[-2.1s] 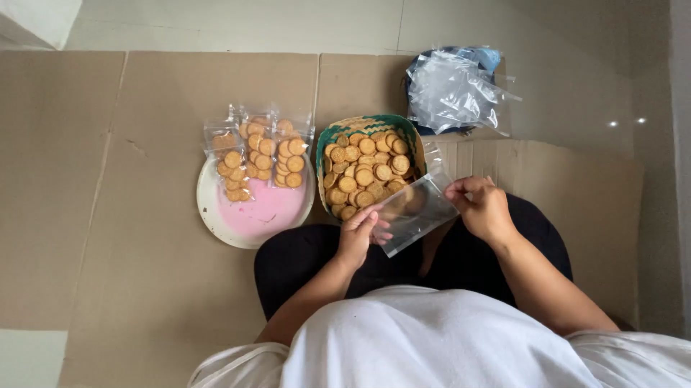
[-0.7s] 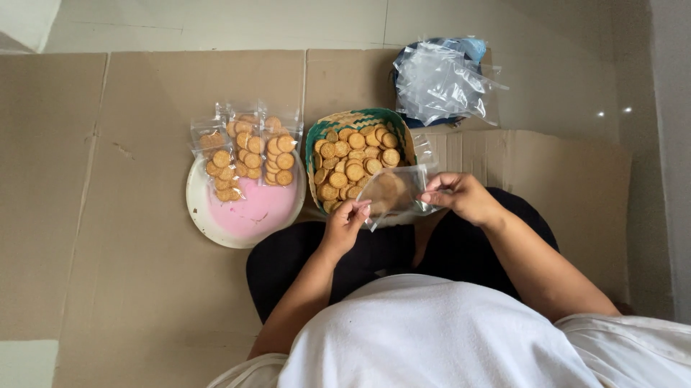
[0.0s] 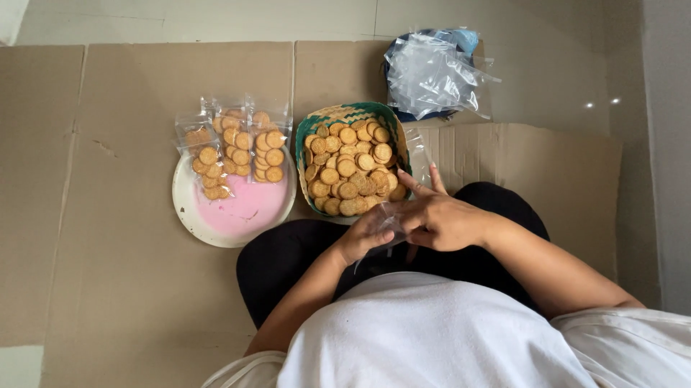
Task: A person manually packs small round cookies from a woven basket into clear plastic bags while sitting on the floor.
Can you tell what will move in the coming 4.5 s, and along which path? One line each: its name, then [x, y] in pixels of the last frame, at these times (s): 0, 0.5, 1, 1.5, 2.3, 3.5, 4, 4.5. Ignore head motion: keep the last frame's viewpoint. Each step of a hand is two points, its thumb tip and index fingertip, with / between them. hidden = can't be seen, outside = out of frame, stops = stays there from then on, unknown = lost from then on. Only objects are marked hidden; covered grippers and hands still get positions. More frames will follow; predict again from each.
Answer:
clear plastic zip bag: [383, 232] [339, 210] [342, 207] [341, 200] [343, 203] [343, 204] [349, 216] [357, 224]
spare clear plastic zip bag: [419, 154] [419, 154] [437, 156] stops
left hand: [399, 232]/[406, 208] [310, 188]/[334, 178] [315, 182]/[344, 176] [319, 169]/[345, 169] [323, 172]/[349, 173] [322, 176]/[344, 167] [326, 187]/[362, 183] [338, 195]/[377, 195]
right hand: [413, 241]/[420, 239] [429, 178]/[429, 161] [430, 165]/[435, 158] [409, 185]/[415, 163] [385, 206]/[371, 173] [396, 186]/[387, 170] [391, 174]/[396, 155] [386, 174]/[392, 150]

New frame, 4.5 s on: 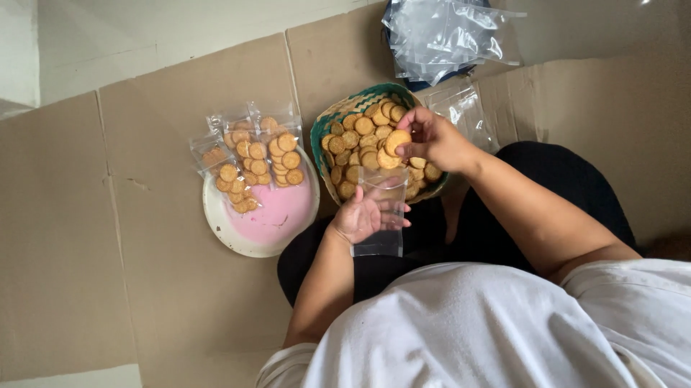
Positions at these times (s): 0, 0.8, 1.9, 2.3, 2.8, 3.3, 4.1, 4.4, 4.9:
clear plastic zip bag: [379, 211] [378, 211] [369, 203] [367, 202] [372, 204] [376, 205] [371, 167] [373, 169] [383, 171]
round golden cookie: [397, 142] [382, 155] [379, 232] [376, 232] [378, 236] [376, 234] [352, 183] [351, 180] [356, 176]
round golden cookie: hidden hidden hidden hidden [379, 143] [370, 195] [376, 173] stops
left hand: [353, 186]/[395, 178] [350, 184]/[390, 176] [335, 180]/[375, 167] [334, 177]/[374, 167] [345, 179]/[384, 175] [314, 173]/[381, 172] [363, 193]/[354, 164] [367, 189]/[350, 167] [364, 187]/[351, 166]
right hand: [398, 154]/[399, 128] [390, 155]/[388, 150] [416, 155]/[419, 152] [420, 153]/[421, 153] [391, 144]/[385, 142] [385, 191]/[376, 191] [404, 172]/[387, 161] [406, 171]/[389, 166] [409, 178]/[389, 165]

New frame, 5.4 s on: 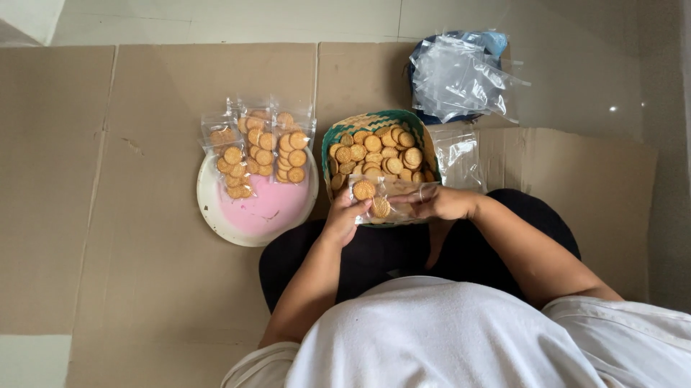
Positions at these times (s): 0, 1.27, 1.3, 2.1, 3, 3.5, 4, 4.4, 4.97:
clear plastic zip bag: [391, 200] [390, 208] [390, 210] [389, 211] [379, 197] [377, 191] [359, 186] [354, 184] [349, 174]
round golden cookie: [364, 190] [360, 197] [360, 198] [361, 200] [347, 194] [345, 198] [326, 201] [322, 199] [317, 191]
round golden cookie: [380, 207] [370, 218] [370, 219] [374, 220] [365, 207] [370, 207] [350, 207] [346, 203] [341, 194]
left hand: [372, 200]/[365, 185] [371, 205]/[364, 191] [371, 206]/[364, 191] [378, 214]/[365, 194] [365, 200]/[353, 185] [363, 204]/[353, 192] [341, 203]/[333, 190] [336, 199]/[328, 189] [330, 188]/[321, 184]
right hand: [413, 217]/[391, 200] [411, 236]/[388, 218] [411, 236]/[387, 218] [413, 233]/[399, 216] [406, 202]/[402, 203] [414, 190]/[407, 191] [401, 217]/[404, 179] [385, 221]/[386, 195] [412, 198]/[413, 195]

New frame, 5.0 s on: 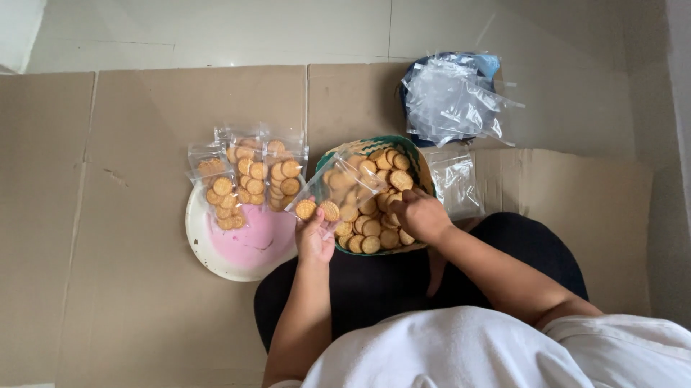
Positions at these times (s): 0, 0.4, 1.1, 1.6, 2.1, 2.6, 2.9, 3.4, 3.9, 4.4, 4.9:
clear plastic zip bag: [336, 192] [344, 192] [349, 198] [352, 198] [357, 201] [364, 209] [363, 209] [368, 215] [369, 221] [369, 232] [386, 236]
round golden cookie: [306, 209] [313, 206] [317, 207] [319, 207] [322, 207] [331, 210] [333, 209] [336, 211] [339, 213] [341, 223] [353, 236]
round golden cookie: [329, 211] [335, 210] [339, 215] [340, 215] [344, 216] [352, 222] [353, 220] [356, 225] [358, 230] [356, 242] [374, 247]
round golden cookie: [395, 202] [417, 169] [398, 167] [400, 171] [389, 181] [369, 209] [370, 209] [373, 219] [373, 225] [368, 236] [383, 235]
left hand: [319, 206]/[310, 202] [326, 207]/[319, 196] [331, 210]/[326, 198] [333, 210]/[327, 199] [338, 210]/[330, 198] [347, 214]/[340, 201] [349, 213]/[342, 199] [345, 212]/[344, 207] [351, 210]/[350, 208] [356, 225]/[360, 212] [353, 219]/[357, 218]
right hand: [397, 212]/[397, 208] [423, 181]/[420, 171] [408, 169]/[415, 159] [410, 172]/[416, 163] [398, 183]/[399, 179] [395, 218]/[379, 196] [386, 219]/[376, 196] [397, 221]/[385, 219] [399, 225]/[372, 221] [392, 238]/[370, 239] [408, 234]/[382, 232]

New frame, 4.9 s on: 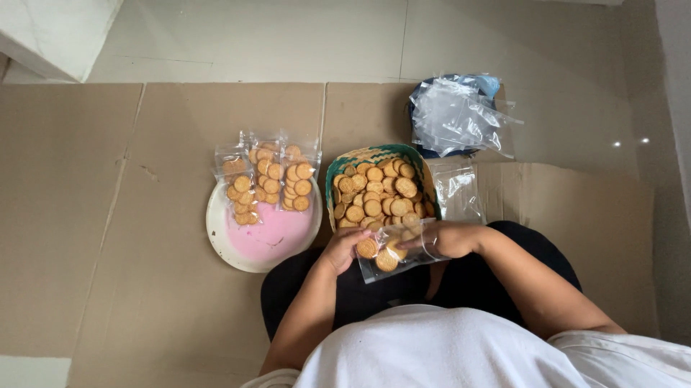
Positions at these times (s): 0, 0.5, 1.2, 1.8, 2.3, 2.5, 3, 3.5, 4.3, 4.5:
clear plastic zip bag: [399, 250] [394, 266] [385, 231] [380, 224] [386, 228] [390, 235] [387, 233] [392, 236] [373, 213] [368, 208]
round golden cookie: [367, 248] [368, 273] [356, 228] [349, 218] [354, 221] [358, 225] [355, 225] [359, 228] [340, 224] [338, 220]
round golden cookie: [387, 260] [386, 277] [371, 239] [359, 231] [363, 236] [367, 240] [364, 238] [367, 246] [355, 239] [353, 233]
round golden cookie: [396, 249] [396, 265] [388, 227] [379, 226] [384, 235] [387, 239] [390, 235] [386, 229] [364, 215] [361, 211]
left hand: [368, 231]/[371, 231] [389, 277]/[386, 263] [341, 211]/[336, 194] [363, 224]/[358, 217] [369, 233]/[363, 220] [372, 237]/[368, 223] [374, 243]/[366, 228] [375, 242]/[374, 232] [361, 230]/[354, 225] [358, 225]/[354, 223]
right hand: [422, 249]/[396, 245] [414, 269]/[392, 253] [395, 235]/[392, 216] [392, 229]/[390, 221] [407, 236]/[399, 232] [414, 244]/[398, 248] [413, 246]/[397, 249] [409, 244]/[395, 242] [399, 207]/[399, 205] [393, 194]/[395, 195]

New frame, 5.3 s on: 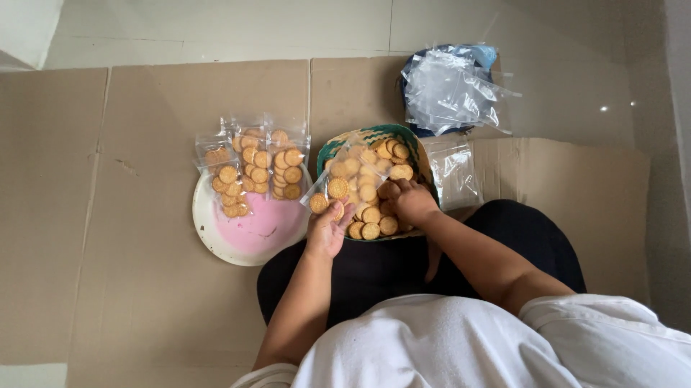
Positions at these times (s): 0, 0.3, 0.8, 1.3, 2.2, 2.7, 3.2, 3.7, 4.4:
clear plastic zip bag: [347, 181] [348, 181] [356, 186] [355, 187] [362, 194] [363, 195] [363, 196] [365, 199] [347, 184]
round golden cookie: [318, 203] [319, 203] [325, 202] [325, 202] [330, 202] [331, 203] [332, 202] [333, 206] [317, 201]
round golden cookie: [336, 211] [336, 212] [342, 213] [341, 213] [346, 215] [346, 217] [345, 216] [346, 221] [332, 211]
round golden cookie: [338, 189] [340, 188] [348, 191] [349, 191] [357, 194] [358, 197] [359, 195] [359, 198] [334, 188]
round golden cookie: hidden hidden [411, 153] [403, 159] [384, 193] [373, 197] [365, 210] [366, 213] [349, 195]
left hand: [338, 202]/[336, 200] [339, 202]/[337, 200] [347, 204]/[345, 202] [348, 203]/[344, 202] [354, 208]/[347, 204] [355, 209]/[348, 202] [355, 208]/[349, 200] [353, 212]/[350, 208] [335, 202]/[333, 202]
right hand: [389, 205]/[392, 186] [403, 194]/[411, 189] [416, 153]/[424, 142] [407, 160]/[415, 152] [385, 200]/[378, 176] [390, 208]/[382, 201] [387, 216]/[378, 206] [395, 221]/[378, 208] [408, 154]/[401, 146]

